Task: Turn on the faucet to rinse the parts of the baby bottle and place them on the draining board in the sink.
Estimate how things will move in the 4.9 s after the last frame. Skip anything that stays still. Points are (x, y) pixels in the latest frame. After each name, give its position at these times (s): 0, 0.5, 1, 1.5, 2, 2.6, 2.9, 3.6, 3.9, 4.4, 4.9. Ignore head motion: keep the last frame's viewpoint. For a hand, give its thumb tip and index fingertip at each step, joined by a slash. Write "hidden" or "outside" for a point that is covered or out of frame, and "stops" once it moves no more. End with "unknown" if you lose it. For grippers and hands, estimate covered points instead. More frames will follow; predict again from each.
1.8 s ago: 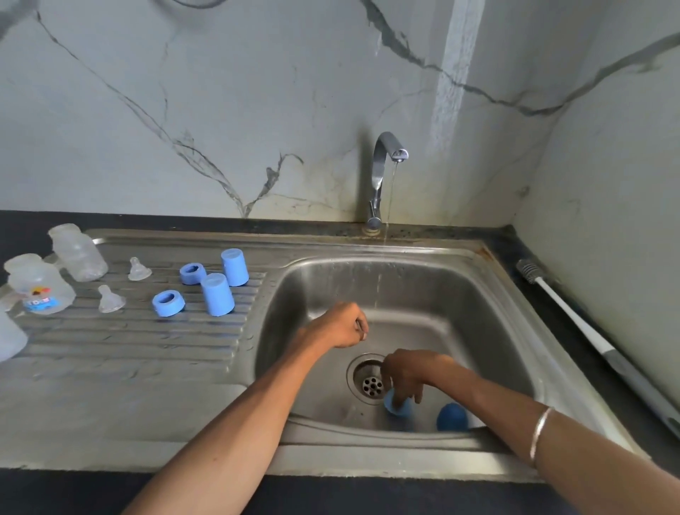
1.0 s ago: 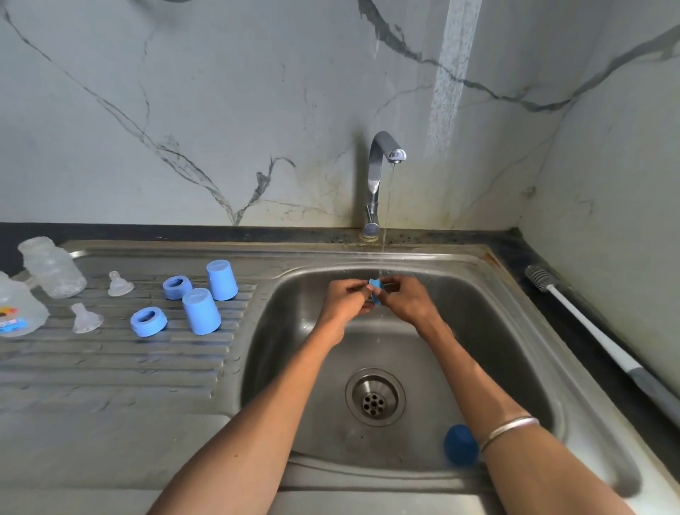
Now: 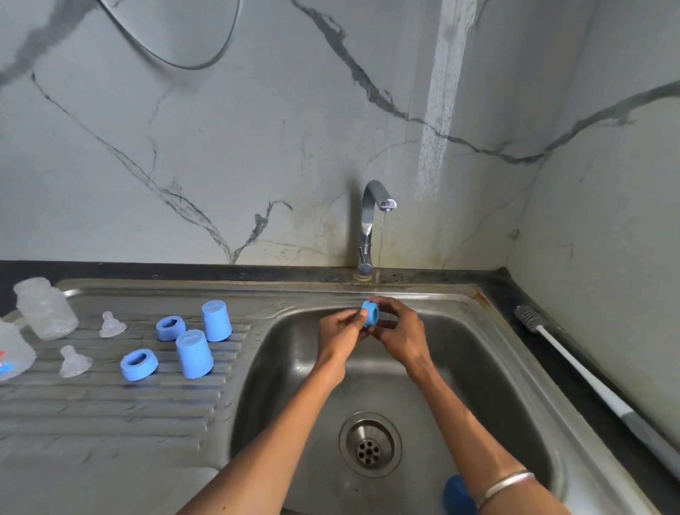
wide turquoise bottle ring: (370, 313) (373, 310) (379, 308) (376, 307) (370, 305) (343, 327) (224, 353) (107, 411) stops
left hand: (366, 314)/(369, 310) (366, 310)/(373, 312) (377, 312)/(380, 310) (371, 320)/(380, 310) (360, 315)/(369, 312) (316, 337)/(327, 341) (168, 394)/(181, 408) (11, 440)/(46, 405) (37, 429)/(75, 385) (306, 400)/(326, 395) (346, 383)/(359, 384)
right hand: (369, 330)/(372, 301) (365, 324)/(378, 295) (371, 326)/(376, 298) (372, 319)/(379, 296) (367, 315)/(375, 298) (337, 332)/(349, 326) (208, 366)/(226, 350) (87, 433)/(114, 395) (134, 419)/(138, 389) (353, 419)/(333, 419) (360, 502)/(338, 487)

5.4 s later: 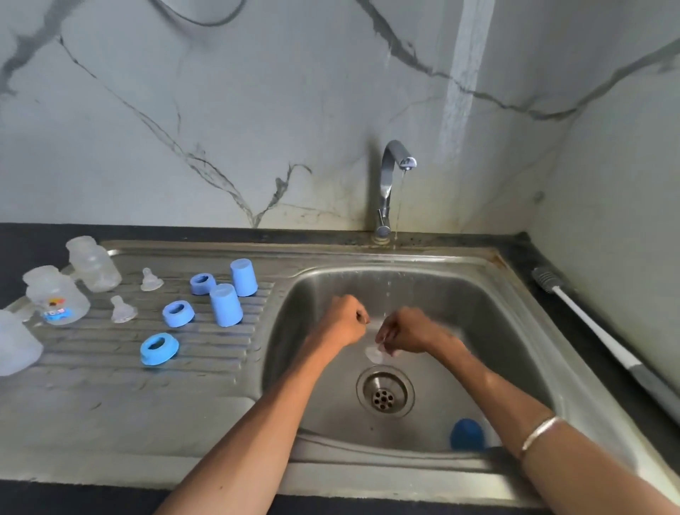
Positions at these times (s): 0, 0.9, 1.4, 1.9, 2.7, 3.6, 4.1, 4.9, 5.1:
wide clear bottle nipple: (376, 351) (392, 277) (385, 271) (388, 269) (379, 276) (80, 331) (107, 339) (97, 342) (97, 342)
left hand: (356, 320)/(367, 320) (394, 272)/(396, 277) (388, 273)/(382, 265) (388, 262)/(394, 269) (379, 277)/(382, 277) (39, 332)/(76, 311) (69, 339)/(93, 320) (358, 316)/(363, 310) (405, 338)/(398, 345)
right hand: (390, 350)/(381, 345) (401, 281)/(401, 272) (386, 270)/(388, 261) (390, 264)/(395, 263) (382, 272)/(384, 267) (221, 317)/(213, 307) (280, 323)/(263, 318) (397, 345)/(390, 344) (447, 381)/(440, 382)

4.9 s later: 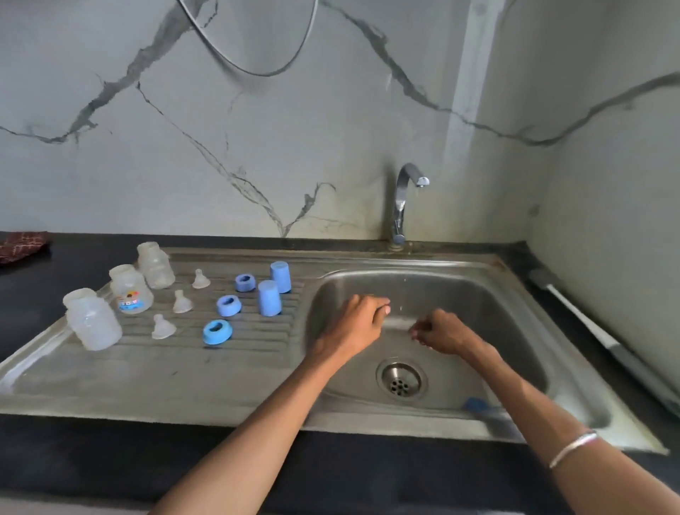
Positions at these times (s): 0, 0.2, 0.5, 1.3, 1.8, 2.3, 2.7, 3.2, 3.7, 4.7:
dark blue domed bottle cap: (476, 405) (476, 405) (482, 411) (412, 303) (408, 277) (407, 273) (404, 276) (410, 272) (410, 269) (266, 318)
left hand: (384, 308)/(387, 305) (423, 329)/(416, 337) (416, 336)/(410, 347) (392, 295)/(397, 292) (399, 288)/(397, 269) (399, 274)/(406, 267) (393, 272)/(402, 273) (396, 274)/(405, 273) (396, 272)/(404, 268) (215, 321)/(232, 310)
right hand: (416, 335)/(410, 336) (459, 368)/(453, 370) (479, 411)/(490, 400) (417, 302)/(414, 294) (411, 281)/(412, 269) (402, 276)/(411, 263) (398, 275)/(406, 268) (400, 277)/(414, 260) (400, 276)/(419, 262) (262, 332)/(274, 303)

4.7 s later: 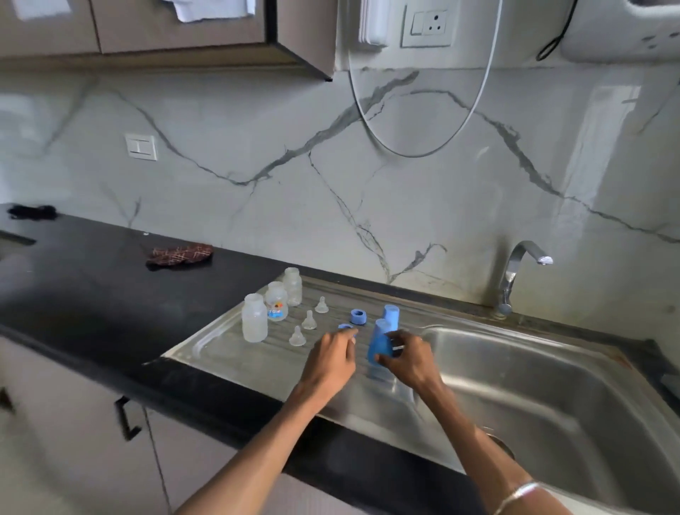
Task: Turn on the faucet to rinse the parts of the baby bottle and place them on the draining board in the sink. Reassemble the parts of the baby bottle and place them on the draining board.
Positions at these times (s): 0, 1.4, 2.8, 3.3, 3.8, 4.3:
dark blue domed bottle cap: (380, 349) (364, 357) stops
left hand: (348, 340)/(359, 335) (494, 339)/(497, 328) (489, 328)/(492, 321) (423, 290)/(426, 287) (308, 294)/(312, 299) (317, 303)/(318, 298)
right hand: (378, 360)/(388, 338) (533, 353)/(526, 344) (516, 301)/(518, 320) (450, 304)/(452, 311) (359, 299)/(351, 296) (356, 320)/(351, 316)

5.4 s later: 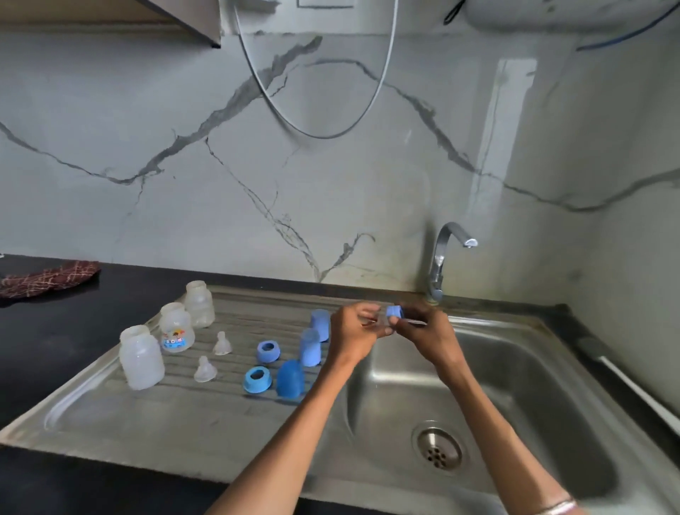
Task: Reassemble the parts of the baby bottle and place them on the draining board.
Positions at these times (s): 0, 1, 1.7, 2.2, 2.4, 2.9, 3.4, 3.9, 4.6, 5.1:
small clear bottle nipple: (380, 315) (418, 336) (426, 334) (422, 335) (425, 337) (418, 340) (419, 333) (418, 337) (427, 330) (418, 340)
small periwinkle bottle ring: (394, 313) (411, 331) (414, 329) (413, 330) (411, 334) (406, 341) (407, 333) (405, 338) (412, 329) (405, 341)
left hand: (393, 334)/(381, 313) (410, 334)/(405, 330) (425, 340)/(410, 323) (416, 341)/(417, 334) (397, 330)/(401, 324) (407, 348)/(412, 330) (412, 340)/(415, 326) (414, 342)/(414, 328) (416, 339)/(421, 334) (410, 352)/(414, 332)
right hand: (391, 320)/(393, 311) (408, 342)/(418, 327) (425, 337)/(426, 337) (424, 340)/(433, 343) (424, 341)/(428, 341) (418, 342)/(413, 333) (420, 335)/(417, 328) (416, 337)/(413, 332) (423, 335)/(422, 326) (416, 342)/(415, 332)

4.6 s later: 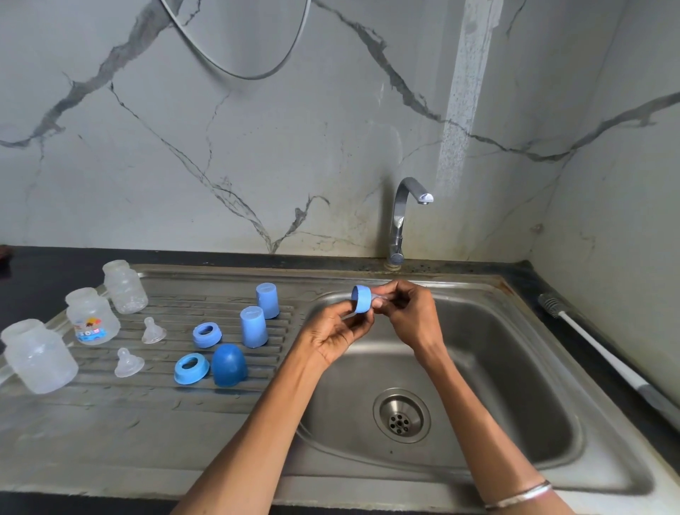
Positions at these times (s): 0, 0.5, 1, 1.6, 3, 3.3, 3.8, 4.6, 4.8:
small clear bottle nipple: (377, 298) (368, 310) (360, 308) (267, 278) (363, 251) (391, 271) (399, 293) (382, 275) (383, 274)
small periwinkle bottle ring: (361, 298) (353, 312) (349, 304) (249, 279) (344, 259) (373, 281) (381, 300) (373, 290) (376, 289)
slim clear baby bottle: (124, 287) (124, 287) (124, 287) (124, 287) (325, 274) (354, 294) (362, 309) stops
left hand: (365, 309)/(371, 303) (360, 324)/(363, 302) (348, 303)/(350, 296) (143, 265)/(165, 254) (338, 282)/(327, 230) (378, 304)/(371, 277) (392, 322)/(369, 274) (393, 316)/(373, 298) (391, 315)/(376, 292)
right hand: (374, 304)/(371, 294) (366, 312)/(365, 301) (347, 307)/(345, 298) (242, 290)/(253, 270) (344, 267)/(345, 250) (374, 283)/(372, 270) (378, 281)/(389, 313) (381, 294)/(377, 282) (375, 291)/(380, 281)

